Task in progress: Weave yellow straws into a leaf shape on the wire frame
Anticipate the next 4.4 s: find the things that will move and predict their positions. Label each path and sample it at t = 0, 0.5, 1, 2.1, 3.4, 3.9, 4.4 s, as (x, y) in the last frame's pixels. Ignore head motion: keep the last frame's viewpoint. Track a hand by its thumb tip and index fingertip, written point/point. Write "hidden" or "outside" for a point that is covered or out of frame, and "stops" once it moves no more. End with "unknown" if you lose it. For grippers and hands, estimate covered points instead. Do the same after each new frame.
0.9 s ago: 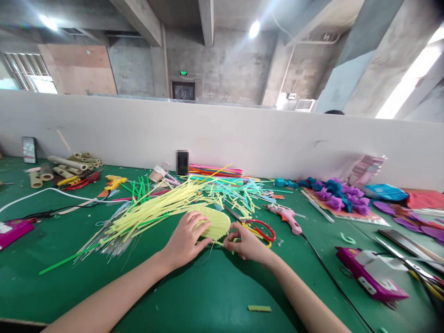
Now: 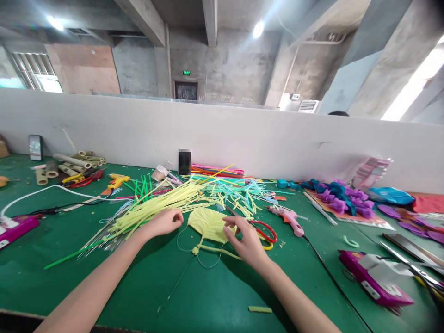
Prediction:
long yellow fuzzy straw: (203, 246) (205, 243) (206, 243) (200, 230) (198, 240) (204, 248) (207, 248)
left hand: (180, 221)/(183, 222) (189, 232)/(180, 235) (191, 230)/(182, 233) (199, 235)/(189, 238) (173, 234)/(173, 234) (192, 239)/(187, 239) (189, 243)/(184, 242)
right hand: (228, 226)/(226, 222) (211, 242)/(208, 224) (212, 244)/(208, 228) (209, 239)/(206, 228) (209, 258)/(203, 235) (214, 255)/(214, 255) (217, 253)/(221, 256)

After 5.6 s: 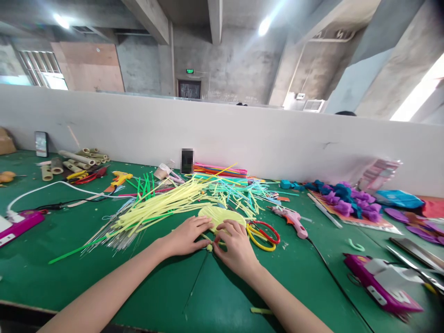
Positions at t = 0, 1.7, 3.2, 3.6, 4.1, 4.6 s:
yellow woven leaf on wire frame: (221, 219) (220, 219) (196, 205) (205, 217) (205, 227) (201, 238)
long yellow fuzzy straw: (210, 240) hidden (181, 236) (199, 244) (204, 253) (207, 264)
right hand: (216, 242)/(216, 243) (220, 234)/(219, 225) (253, 210)/(248, 224) (228, 226)/(226, 223) (223, 236)/(225, 224) (226, 228)/(224, 222)

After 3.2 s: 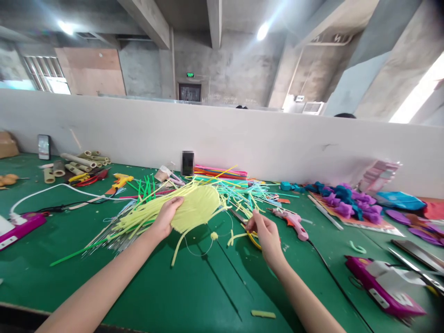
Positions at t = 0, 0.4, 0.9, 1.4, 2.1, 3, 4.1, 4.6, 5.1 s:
yellow woven leaf on wire frame: (196, 207) (206, 219) (206, 228) (202, 240) (189, 276) (189, 275) (190, 281) (191, 274) (192, 276)
long yellow fuzzy straw: (182, 238) (200, 245) (205, 255) (208, 266) (209, 286) (210, 286) (209, 297) (212, 286) (213, 288)
left hand: (187, 199)/(185, 201) (195, 205)/(194, 205) (201, 213)/(201, 209) (204, 225)/(207, 217) (211, 238)/(206, 236) (211, 239)/(207, 236) (213, 242)/(209, 239) (212, 236)/(208, 235) (211, 235)/(208, 234)
right hand: (253, 212)/(248, 226) (228, 228)/(226, 225) (224, 237)/(226, 226) (226, 230)/(224, 224) (214, 245)/(212, 236) (218, 233)/(213, 234) (213, 241)/(213, 253) (216, 233)/(218, 245) (216, 233)/(217, 240)

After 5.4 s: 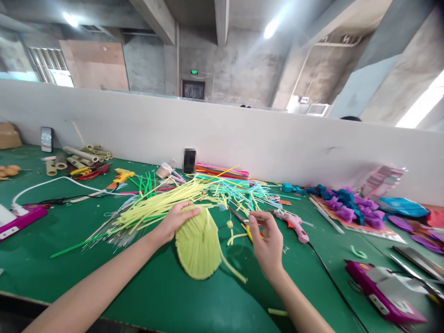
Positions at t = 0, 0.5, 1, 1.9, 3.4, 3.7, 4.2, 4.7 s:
yellow woven leaf on wire frame: (198, 241) (203, 222) (209, 231) (201, 248) (214, 228) (215, 227) (213, 227) (212, 229)
long yellow fuzzy straw: (223, 256) (220, 214) (224, 213) (215, 226) (223, 217) (224, 216) (224, 216) (228, 219)
left hand: (201, 211)/(198, 210) (192, 201)/(189, 201) (196, 218)/(199, 206) (191, 195)/(192, 205) (210, 213)/(210, 211) (211, 215)/(210, 214) (208, 211)/(207, 211) (208, 212)/(207, 210)
right hand: (250, 218)/(249, 216) (229, 225)/(228, 222) (245, 216)/(242, 217) (232, 230)/(231, 234) (235, 222)/(234, 219) (237, 219)/(239, 221) (245, 218)/(239, 221) (239, 221)/(230, 215)

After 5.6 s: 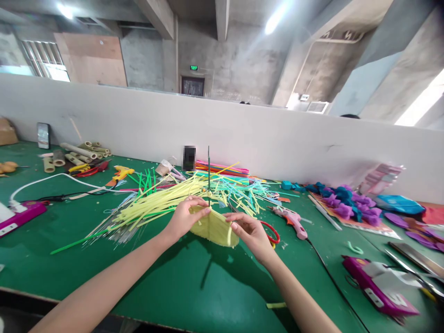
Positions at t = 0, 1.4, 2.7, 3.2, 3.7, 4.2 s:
yellow woven leaf on wire frame: (214, 228) (214, 227) (224, 218) (212, 212) (211, 210) (208, 203)
left hand: (210, 209)/(209, 208) (211, 209)/(210, 208) (194, 199)/(201, 202) (199, 205)/(201, 202) (198, 203)/(200, 199) (194, 199)/(197, 195)
right hand: (232, 224)/(227, 222) (233, 220)/(232, 220) (250, 231)/(233, 215) (237, 235)/(231, 212) (230, 235)/(225, 227) (229, 225)/(231, 228)

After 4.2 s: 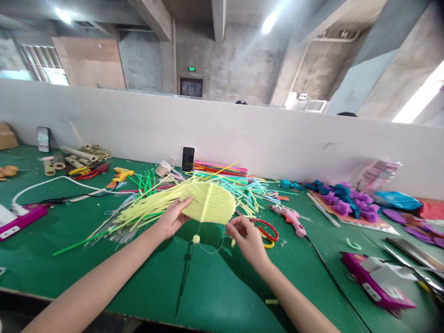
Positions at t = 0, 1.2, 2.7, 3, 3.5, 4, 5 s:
right hand: (228, 224)/(230, 227) (238, 216)/(234, 222) (236, 217)/(232, 224) (235, 217)/(231, 224) (236, 217)/(231, 223) (234, 217)/(229, 226) (233, 218)/(228, 227)

